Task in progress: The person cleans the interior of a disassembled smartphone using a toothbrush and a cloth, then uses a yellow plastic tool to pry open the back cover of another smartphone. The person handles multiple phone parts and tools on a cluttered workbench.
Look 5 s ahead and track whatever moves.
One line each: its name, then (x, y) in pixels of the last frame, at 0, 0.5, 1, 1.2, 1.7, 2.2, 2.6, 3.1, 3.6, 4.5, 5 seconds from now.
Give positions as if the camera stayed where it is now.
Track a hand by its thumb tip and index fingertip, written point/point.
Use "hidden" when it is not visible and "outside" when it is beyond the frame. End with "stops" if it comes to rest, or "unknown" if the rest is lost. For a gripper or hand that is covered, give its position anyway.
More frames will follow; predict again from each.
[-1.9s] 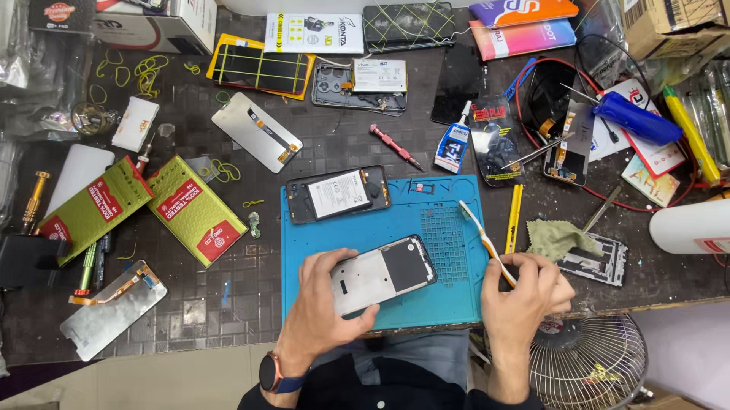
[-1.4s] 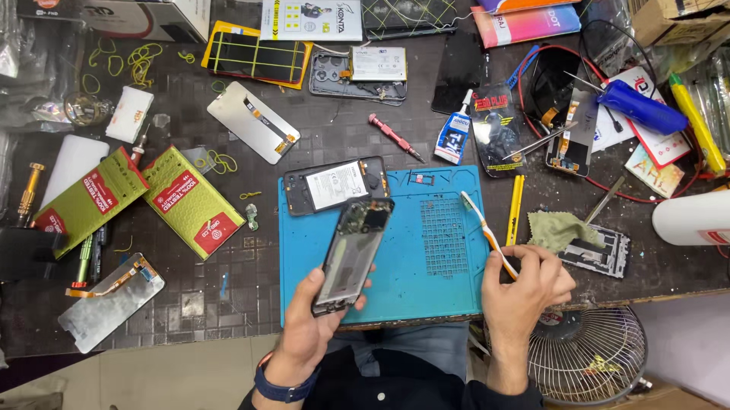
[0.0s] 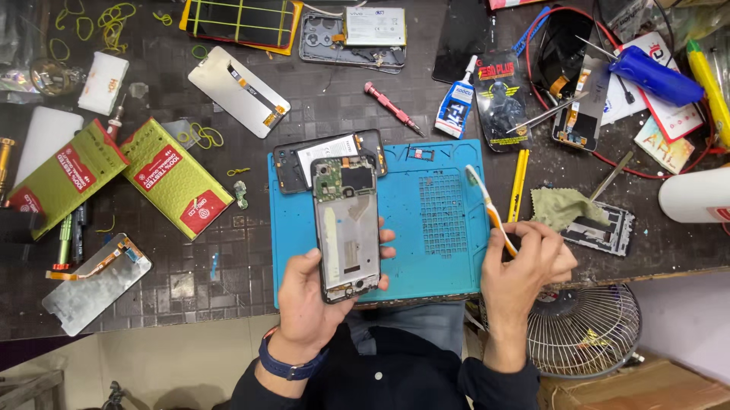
phone midframe with circuit board: (346, 229) (317, 198) (316, 203) (321, 203) (317, 204) (333, 209) (349, 210) (355, 213) (331, 214) (326, 219) (320, 217)
white and orange toothbrush: (493, 213) (420, 309) (405, 308) (407, 303) (409, 316) (413, 308) (428, 298) (438, 305) (434, 306) (427, 305) (448, 317)
left hand: (315, 247)/(370, 220) (278, 214)/(353, 180) (279, 229)/(358, 186) (286, 234)/(367, 189) (282, 234)/(363, 187) (296, 224)/(375, 192) (306, 215)/(387, 198) (315, 213)/(392, 199) (302, 244)/(372, 198) (300, 255)/(365, 197) (285, 250)/(360, 193)
right hand: (492, 233)/(504, 234) (415, 311)/(428, 298) (404, 325)/(409, 302) (408, 324)/(414, 303) (416, 338)/(420, 316) (406, 313)/(422, 300) (425, 301)/(435, 296) (436, 305)/(443, 299) (433, 318)/(441, 303) (425, 318)/(433, 306) (442, 325)/(457, 318)

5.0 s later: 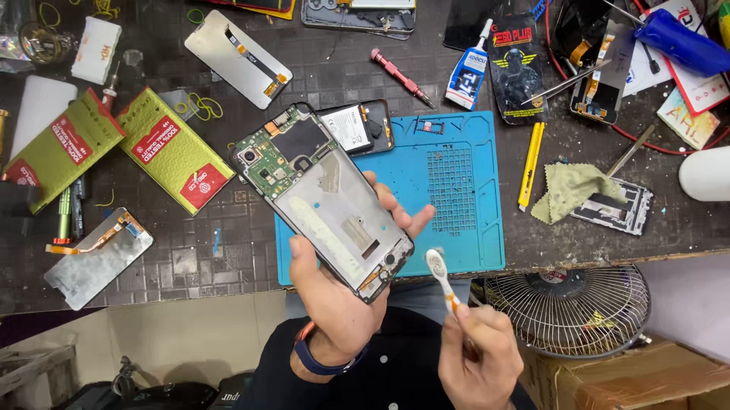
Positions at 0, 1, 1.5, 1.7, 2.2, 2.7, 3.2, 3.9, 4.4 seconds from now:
phone midframe with circuit board: (323, 202) (339, 196) (337, 194) (333, 193) (334, 198) (332, 203) (332, 202) (324, 193) (358, 210)
white and orange toothbrush: (455, 305) (452, 313) (440, 312) (443, 309) (438, 307) (439, 311) (447, 326) (458, 328) (454, 336)
left hand: (286, 236)/(366, 176) (298, 211)/(380, 176) (297, 216)/(382, 173) (297, 223)/(378, 175) (300, 234)/(382, 177) (297, 241)/(379, 182) (291, 230)/(378, 179) (280, 215)/(369, 173) (319, 208)/(385, 179)
right hand: (449, 313)/(465, 307) (444, 324)/(467, 315) (440, 329)/(449, 302) (445, 323)/(451, 302) (440, 324)/(449, 308) (441, 324)/(449, 308) (449, 339)/(457, 325) (451, 339)/(471, 329) (442, 333)/(469, 333)

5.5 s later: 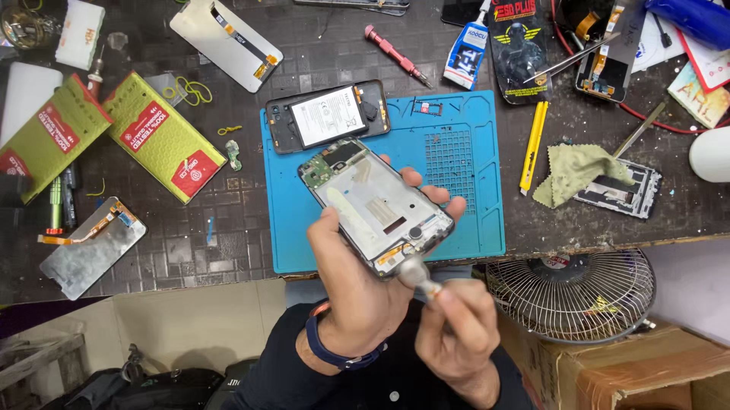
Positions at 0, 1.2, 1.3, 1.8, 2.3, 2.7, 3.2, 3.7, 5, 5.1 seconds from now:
phone midframe with circuit board: (374, 206) (339, 167) (339, 167) (336, 165) (323, 168) (342, 172) (328, 174) (342, 166) (343, 169) (346, 172)
white and orange toothbrush: (436, 294) (419, 291) (418, 298) (412, 300) (407, 307) (423, 309) (415, 303) (416, 292) (442, 296) (443, 291)
left hand: (339, 201)/(386, 163) (367, 200)/(358, 154) (365, 197)/(358, 152) (362, 194)/(350, 144) (348, 193)/(335, 142) (366, 197)/(346, 143) (318, 196)/(334, 145) (338, 198)/(352, 152) (272, 167)/(374, 156) (291, 158)/(376, 163)
right hand: (433, 291)/(453, 294) (415, 292)/(422, 291) (415, 298)/(420, 296) (414, 308)/(419, 299) (412, 317)/(414, 302) (429, 322)/(437, 308) (425, 318)/(420, 292) (431, 312)/(424, 287) (434, 298)/(451, 288) (434, 288)/(440, 287)

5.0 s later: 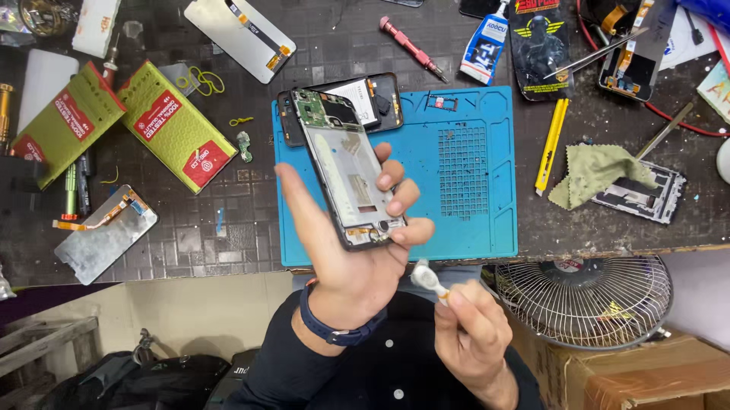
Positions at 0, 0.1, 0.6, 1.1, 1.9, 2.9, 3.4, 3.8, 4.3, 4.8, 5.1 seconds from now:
phone midframe with circuit board: (348, 169) (351, 171) (354, 170) (359, 168) (355, 179) (442, 202) (417, 210) (406, 225) (393, 228) stops
white and orange toothbrush: (447, 298) (448, 294) (431, 279) (425, 282) (423, 281) (523, 270) (471, 279) (464, 285) (473, 273) (458, 267) (469, 228)
left hand: (275, 165)/(381, 155) (295, 157)/(383, 162) (374, 182)/(385, 162) (378, 184)/(385, 161) (351, 171)/(382, 173) (424, 226)/(446, 217) (444, 232)/(381, 196) (450, 237)/(422, 200) (430, 227)/(403, 194) (435, 223)/(410, 207) (423, 212)/(399, 191)
right hand: (439, 299)/(457, 292) (439, 290)/(445, 291) (416, 275)/(409, 274) (419, 280)/(412, 275) (428, 293)/(427, 274) (467, 247)/(491, 250) (426, 261)/(447, 263) (456, 287)/(462, 260) (456, 276)/(445, 256) (448, 275)/(422, 245) (463, 243)/(457, 202)

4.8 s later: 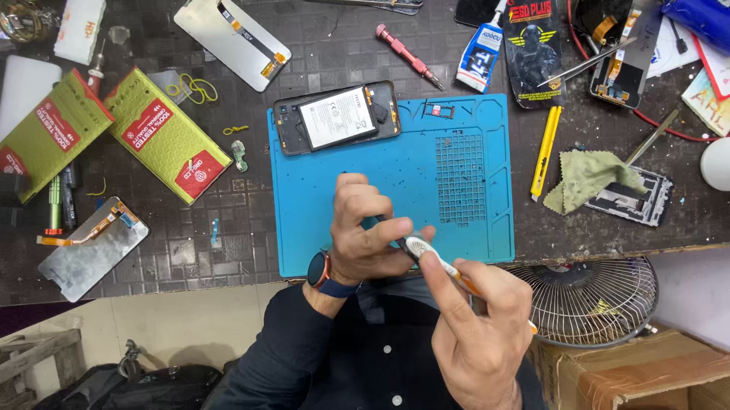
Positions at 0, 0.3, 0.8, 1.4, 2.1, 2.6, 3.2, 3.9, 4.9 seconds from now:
phone midframe with circuit board: (391, 237) (394, 237) (390, 240) (395, 253) (401, 249) (399, 246) (400, 249) (402, 248) (398, 243)
white and orange toothbrush: (465, 282) (472, 242) (469, 160) stops
yellow utility knife: (545, 151) (545, 151) (545, 151) (621, 216) (537, 201) (527, 200) (528, 205) (529, 191) (594, 180)
metal tweezers: (651, 137) (651, 137) (651, 137) (651, 137) (651, 137) (651, 137) (651, 137) (651, 137) (678, 122)
left hand: (436, 234)/(415, 220) (424, 223)/(404, 205) (427, 239)/(393, 191) (420, 258)/(412, 195) (405, 280)/(437, 209) (406, 276)/(435, 204) (405, 276)/(436, 207) (404, 275)/(438, 211) (407, 264)/(431, 194)
right hand: (450, 286)/(426, 259) (465, 254)/(461, 215) (559, 151)/(580, 139) (570, 217)/(574, 201) (521, 217)/(505, 197) (513, 211)/(500, 198) (514, 218)/(503, 201) (520, 204)/(510, 185) (660, 141)/(677, 140)

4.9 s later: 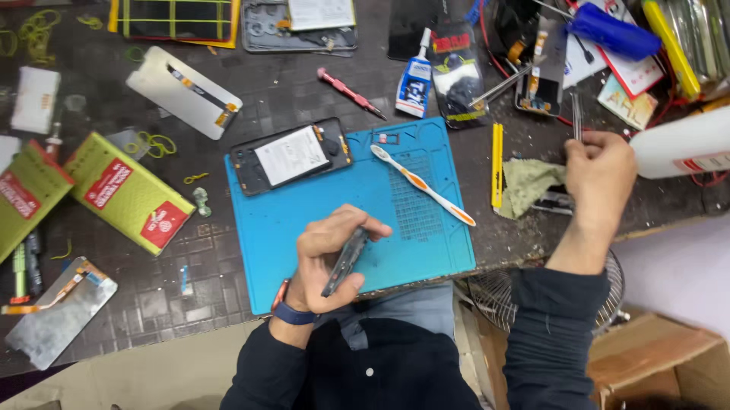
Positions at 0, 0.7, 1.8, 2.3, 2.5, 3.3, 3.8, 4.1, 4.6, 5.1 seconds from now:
phone midframe with circuit board: (344, 261) (324, 257) (280, 143) (270, 91) (264, 79) stops
white and orange toothbrush: (421, 184) (421, 184) (421, 175) (437, 171) (438, 172) (437, 171) (436, 164) (448, 168) (463, 193) (449, 167)
metal tweezers: (577, 123) (463, 186) (434, 214) (440, 210) (442, 209) (440, 193) (439, 184) (452, 188) (467, 194) (462, 186)
black phone back housing with battery: (291, 156) (291, 156) (283, 148) (279, 98) (276, 86) (271, 91) stops
black smartphone: hidden hidden hidden hidden hidden outside outside outside (413, 140) (274, 205)
left hand: (361, 281)/(370, 212) (349, 277)/(346, 202) (312, 172)/(309, 103) (305, 118)/(302, 52) (296, 109)/(296, 43) (412, 101)/(409, 30) outside outside (408, 197)/(458, 128) (233, 191)/(325, 174)
right hand: (573, 140)/(586, 138) (449, 197)/(464, 180) (428, 202)/(435, 192) (441, 196)/(450, 189) (444, 198)/(452, 190) (442, 203)/(454, 190) (430, 244)/(441, 219) (443, 244)/(455, 210) (451, 190)/(466, 184) (453, 189)/(471, 179)

